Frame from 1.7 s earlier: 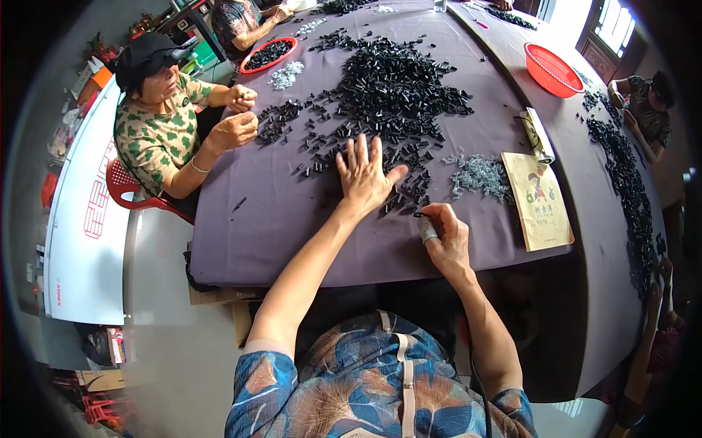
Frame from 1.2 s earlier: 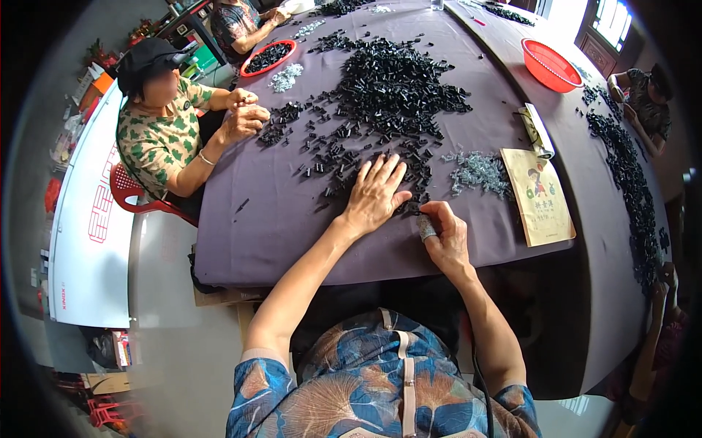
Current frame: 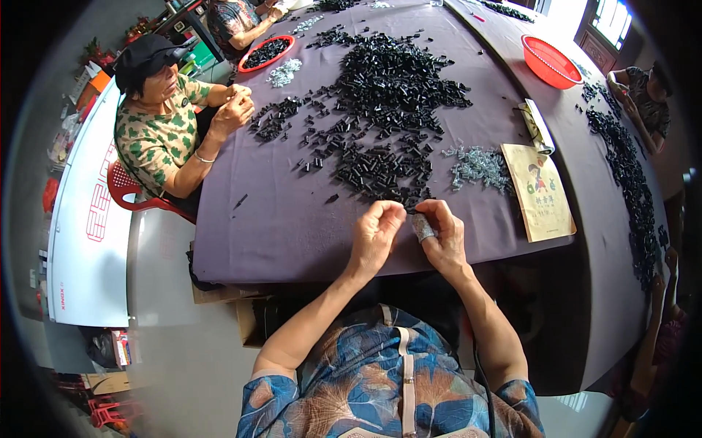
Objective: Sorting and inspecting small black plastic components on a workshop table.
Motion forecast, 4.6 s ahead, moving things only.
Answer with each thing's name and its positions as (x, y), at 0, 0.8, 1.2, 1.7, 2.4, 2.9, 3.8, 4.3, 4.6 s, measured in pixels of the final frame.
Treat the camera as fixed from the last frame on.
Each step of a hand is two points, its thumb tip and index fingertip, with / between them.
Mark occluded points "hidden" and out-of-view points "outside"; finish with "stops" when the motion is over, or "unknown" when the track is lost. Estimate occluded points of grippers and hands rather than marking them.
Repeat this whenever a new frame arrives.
small black plastic component: (411, 210) (397, 192) (388, 182) (381, 176) (384, 178) (385, 181) (385, 180) (392, 190) (389, 191)
left hand: (402, 211)/(402, 213) (389, 189)/(391, 178) (379, 184)/(378, 171) (374, 179)/(372, 164) (379, 181)/(374, 166) (379, 184)/(377, 170) (380, 181)/(377, 164) (386, 189)/(380, 171) (383, 189)/(380, 172)
right hand: (423, 227)/(421, 208) (405, 206)/(409, 196) (400, 195)/(402, 184) (402, 196)/(394, 183) (397, 193)/(400, 182) (401, 198)/(398, 185) (393, 196)/(399, 181) (393, 207)/(395, 177) (387, 208)/(387, 181)

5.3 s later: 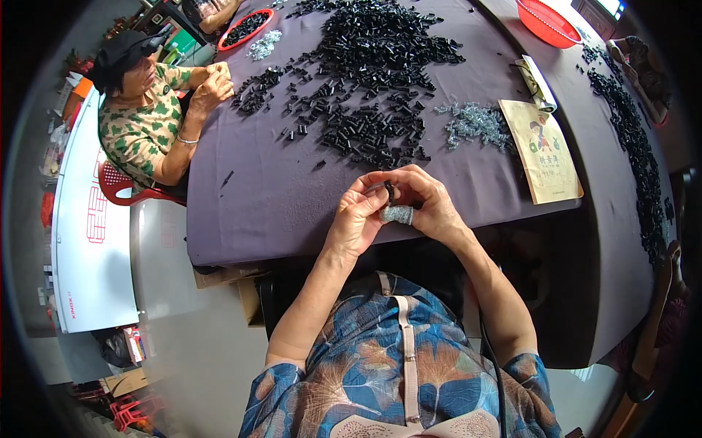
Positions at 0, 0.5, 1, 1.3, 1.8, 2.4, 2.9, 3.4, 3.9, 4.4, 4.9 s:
small black plastic component: (389, 191) (392, 195) (389, 188) (390, 189) (387, 196) (386, 212) (380, 218) (377, 220) (381, 214) (378, 209) (386, 212)
left hand: (383, 187)/(382, 172) (384, 188)/(380, 174) (376, 181)/(369, 168) (382, 187)/(382, 177) (378, 197)/(376, 183) (343, 213)/(353, 206) (302, 231)/(314, 231) (368, 215)/(384, 217) (369, 207)/(383, 207) stops
right hand: (386, 211)/(380, 177) (386, 207)/(383, 185) (393, 202)/(399, 190) (395, 202)/(402, 193) (389, 212)/(399, 199) (381, 232)/(385, 204) (377, 237)/(379, 210) (378, 236)/(376, 209) (380, 234)/(375, 197) (380, 229)/(380, 194) (384, 228)/(380, 196)

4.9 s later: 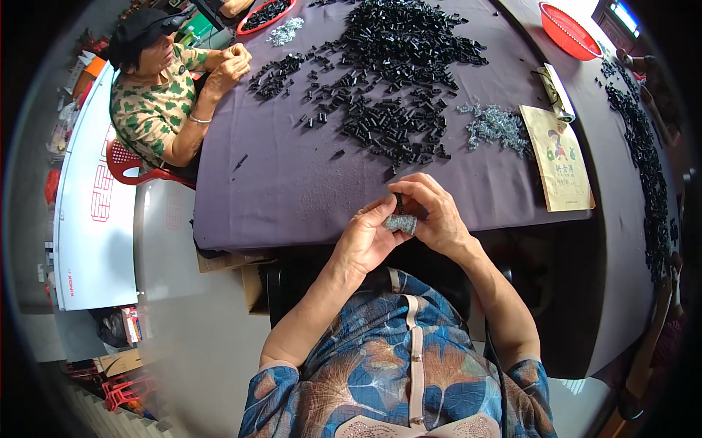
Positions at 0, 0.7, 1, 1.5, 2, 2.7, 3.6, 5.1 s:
left hand: (386, 196)/(398, 194) (389, 199)/(400, 198) (391, 200)/(402, 198) (341, 162)/(331, 171) (351, 109)/(324, 96) (362, 143)/(353, 121) (396, 187)/(410, 187) (393, 193)/(405, 194)

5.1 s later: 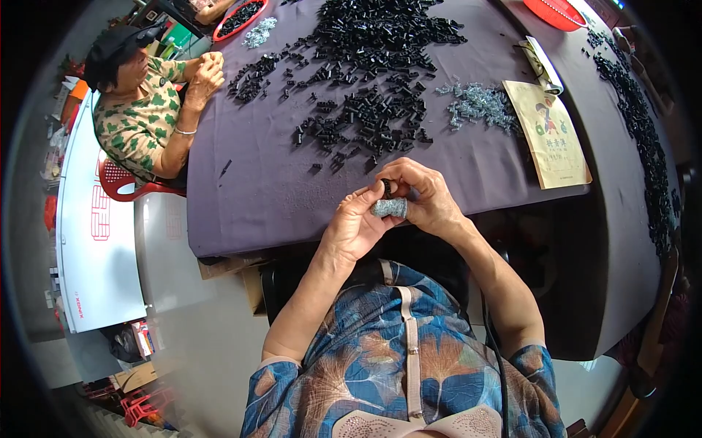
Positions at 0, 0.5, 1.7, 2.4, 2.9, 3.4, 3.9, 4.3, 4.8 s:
left hand: (374, 184)/(387, 184) (373, 186)/(384, 185) (316, 198)/(319, 191) (240, 275)/(241, 272) (252, 274)/(252, 275) (253, 170)/(251, 162) (352, 130)/(345, 116) (337, 127)/(336, 112) (349, 129)/(337, 104)

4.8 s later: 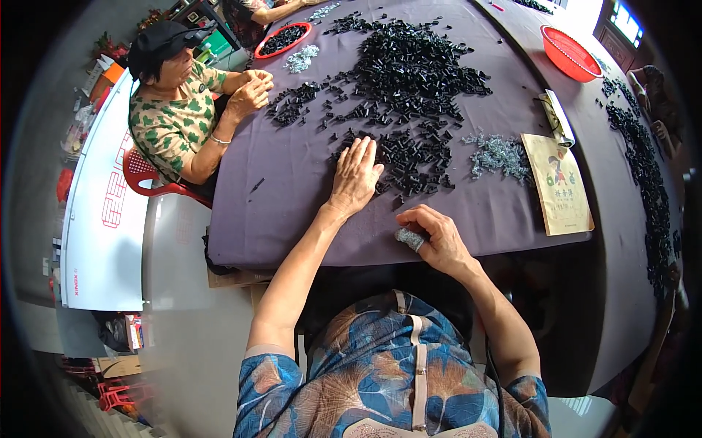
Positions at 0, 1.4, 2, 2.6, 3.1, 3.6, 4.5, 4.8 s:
left hand: (379, 167)/(371, 141) (399, 154)/(390, 129) (344, 158)/(342, 147) (355, 188)/(356, 179) (346, 152)/(344, 149) (363, 154)/(361, 148) (362, 157)/(358, 154) (356, 156)/(355, 153)

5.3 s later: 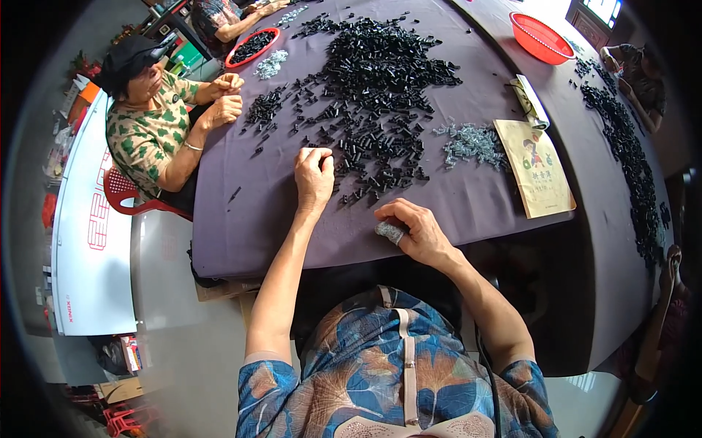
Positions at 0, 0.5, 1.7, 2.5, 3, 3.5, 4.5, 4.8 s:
bunch of small clear plastic parts: (471, 146) (471, 146) (466, 144) (458, 143) (452, 136) (369, 132) (400, 103) hidden
right hand: (390, 229)/(380, 214) (443, 186)/(437, 168) (444, 149)/(443, 131) (446, 139)/(446, 137) (443, 129)/(450, 131) (357, 128)/(370, 130) (402, 111)/(393, 97) (389, 94)/(388, 76)

